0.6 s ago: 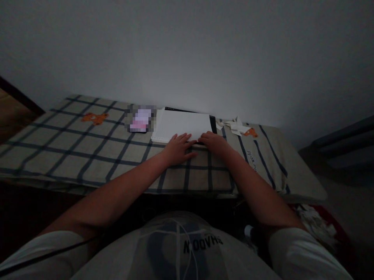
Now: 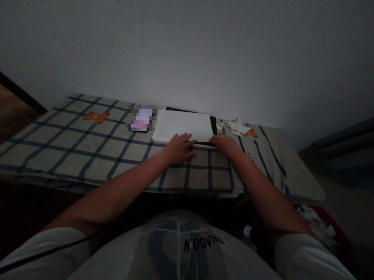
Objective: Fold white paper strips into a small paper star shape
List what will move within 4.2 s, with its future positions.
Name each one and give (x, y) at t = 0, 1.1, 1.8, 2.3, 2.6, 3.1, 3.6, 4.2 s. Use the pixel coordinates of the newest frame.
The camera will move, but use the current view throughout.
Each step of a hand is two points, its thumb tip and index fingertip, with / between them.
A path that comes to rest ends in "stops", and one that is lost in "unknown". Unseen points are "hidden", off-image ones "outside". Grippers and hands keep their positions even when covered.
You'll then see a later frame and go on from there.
white paper sheet: (185, 127) (185, 127) (188, 127) (180, 132) (178, 140) stops
left hand: (196, 153)/(197, 141) (193, 149)/(193, 140) (188, 143)/(190, 139) (194, 149)/(194, 146) (191, 146)/(194, 141) (193, 147)/(194, 137) (193, 136)/(193, 127) (193, 130)/(194, 122)
right hand: (215, 144)/(209, 143) (205, 146)/(201, 142) (203, 147)/(199, 142) (200, 144)/(201, 139) (199, 143)/(196, 135) (199, 139)/(195, 132) (200, 129)/(197, 126) (197, 128)/(193, 121)

